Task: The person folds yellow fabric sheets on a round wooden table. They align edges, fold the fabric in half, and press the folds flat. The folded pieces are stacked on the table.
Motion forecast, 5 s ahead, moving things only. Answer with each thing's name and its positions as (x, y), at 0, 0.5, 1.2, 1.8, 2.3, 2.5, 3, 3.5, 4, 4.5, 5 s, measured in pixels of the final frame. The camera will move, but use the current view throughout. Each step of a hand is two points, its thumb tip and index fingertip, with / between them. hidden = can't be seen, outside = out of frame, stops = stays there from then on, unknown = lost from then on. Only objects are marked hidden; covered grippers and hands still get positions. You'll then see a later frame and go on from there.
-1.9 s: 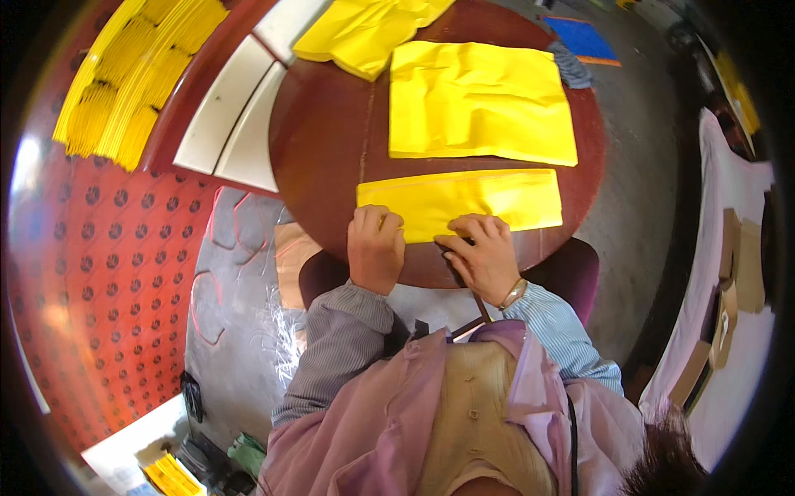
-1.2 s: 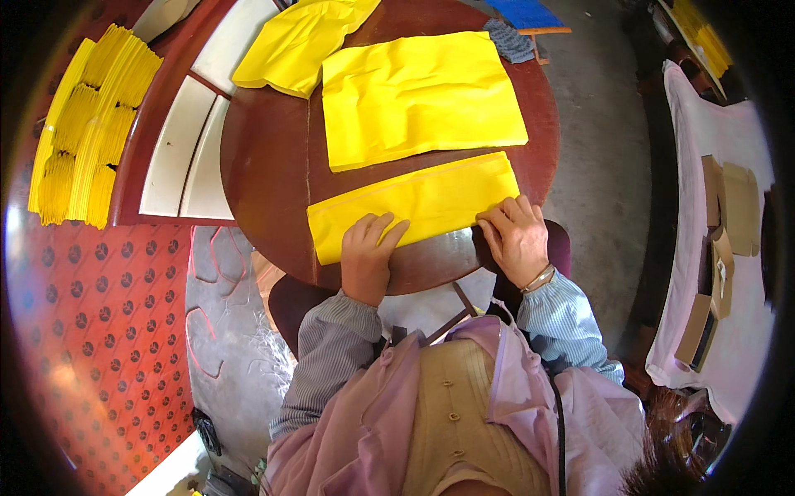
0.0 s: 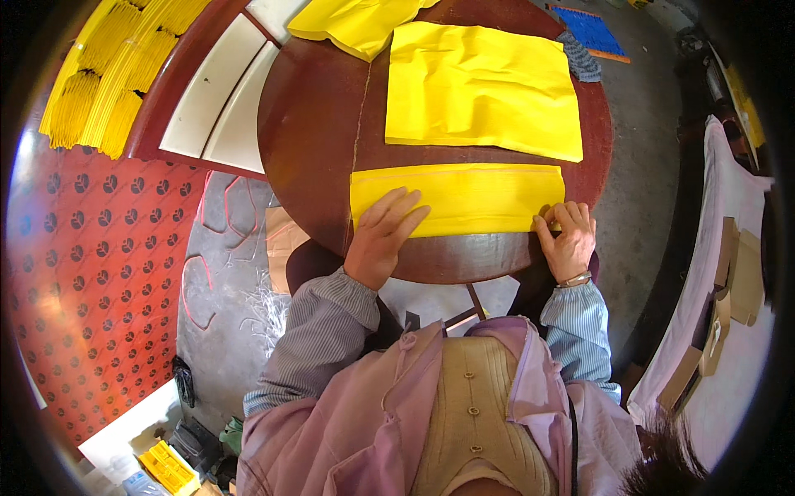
folded yellow fabric strip: (457, 198) (457, 197) (459, 199) (457, 199) (459, 199) (459, 198) (461, 199) (408, 245) (398, 236) (386, 153) (367, 141)
left hand: (400, 230)/(424, 211) (407, 234)/(454, 220) (460, 241)/(470, 207) (458, 250)/(462, 210) (435, 208)/(406, 160) (426, 210)/(383, 160) (428, 212)/(381, 161) (354, 255)/(328, 249) (373, 250)/(367, 242) (358, 197)/(343, 163) (353, 160)/(343, 129)
right hand: (541, 220)/(550, 220) (520, 229)/(517, 214) (534, 233)/(537, 222) (477, 213)/(489, 169) (479, 215)/(504, 169) (498, 211)/(532, 169) (508, 209)/(536, 167) (448, 239)/(445, 216) (435, 258)/(435, 245) (432, 205)/(409, 175) (411, 188)/(392, 172)

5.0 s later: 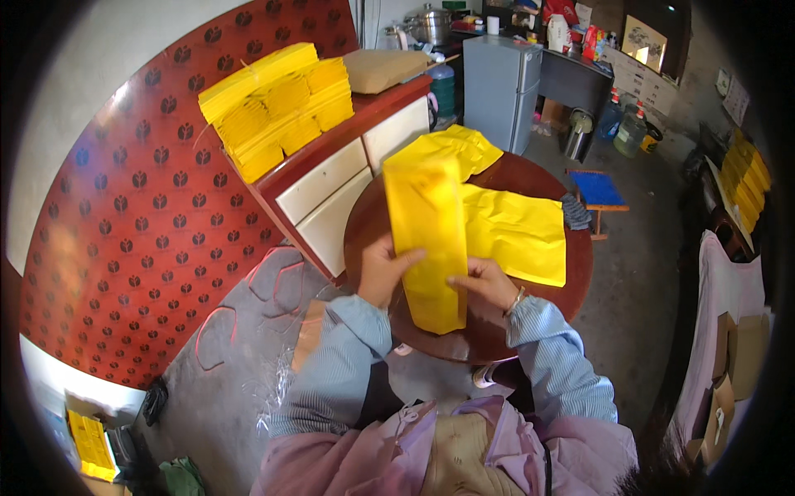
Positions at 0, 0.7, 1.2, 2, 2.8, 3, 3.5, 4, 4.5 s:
folded yellow fabric strip: (429, 246) (393, 262) (390, 252) (391, 251) (390, 245) (390, 246) (387, 241) stops
left hand: (420, 253)/(417, 235) (393, 240)/(389, 218) (399, 232)/(389, 210) (400, 236)/(388, 210) (401, 220)/(388, 197) (399, 209)/(384, 187) (400, 277)/(398, 243) (509, 288)/(527, 266) (503, 290)/(524, 270)
right hand: (447, 279)/(437, 270) (405, 257)/(405, 253) (387, 318)/(379, 289) (387, 325)/(382, 291) (389, 319)/(388, 283) (389, 321)/(388, 284) (440, 321)/(441, 313) (578, 246)/(583, 231) (566, 239)/(574, 224)

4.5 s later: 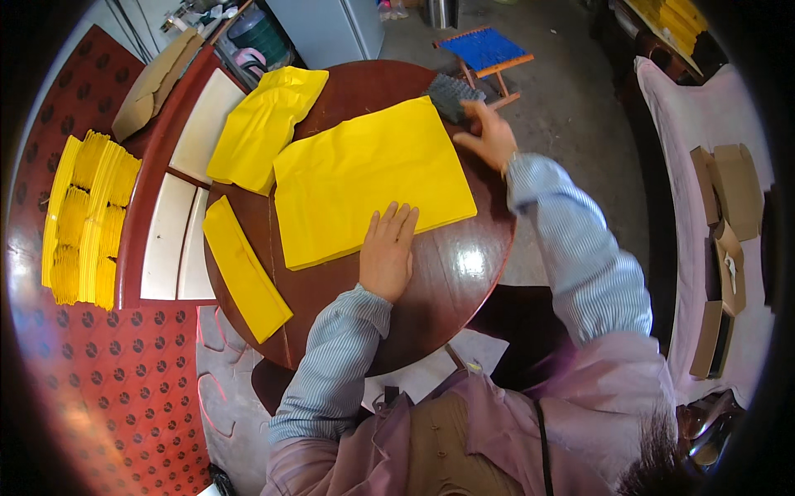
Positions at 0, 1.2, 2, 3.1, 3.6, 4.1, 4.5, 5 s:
stack of flat yellow fabric sheets: (371, 181) (399, 221) (393, 225) (392, 229) (387, 227) (386, 227) stops
left hand: (401, 249)/(414, 213) (381, 210)/(346, 175) (398, 239)/(364, 201) (419, 323)/(424, 323) (430, 295)/(440, 291) (437, 304)/(447, 289) (445, 290)/(443, 283) (440, 293)/(445, 284)
right hand: (459, 135)/(463, 111) (402, 216)/(412, 173) (475, 127)/(475, 98) (491, 299)/(486, 296) (478, 302)/(472, 292) (475, 294)/(473, 287) stops

